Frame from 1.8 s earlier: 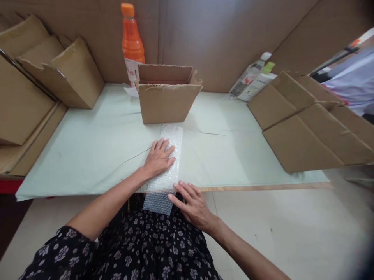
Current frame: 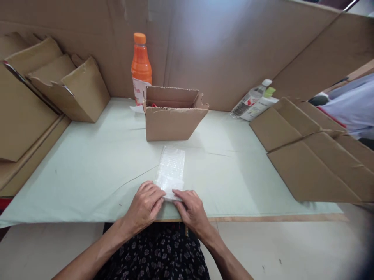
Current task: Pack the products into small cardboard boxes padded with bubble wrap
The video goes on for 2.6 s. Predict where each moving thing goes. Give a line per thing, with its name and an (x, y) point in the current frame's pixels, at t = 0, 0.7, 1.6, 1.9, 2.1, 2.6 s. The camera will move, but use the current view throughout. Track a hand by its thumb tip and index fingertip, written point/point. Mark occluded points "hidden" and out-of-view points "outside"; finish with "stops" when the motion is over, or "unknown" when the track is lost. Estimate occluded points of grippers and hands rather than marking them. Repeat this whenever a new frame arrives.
clear bubble wrap strip: (171, 175) (167, 179) (160, 185) (159, 193) (167, 191) (227, 85)
left hand: (161, 196)/(167, 195) (160, 188)/(164, 179) (148, 195)/(144, 179) (156, 191)/(154, 182) (162, 185)/(159, 177) (160, 123)/(167, 125)
right hand: (176, 200)/(172, 191) (178, 196)/(177, 185) (170, 186)/(170, 182) (167, 199)/(168, 180) (174, 193)/(174, 192) (231, 94)/(232, 90)

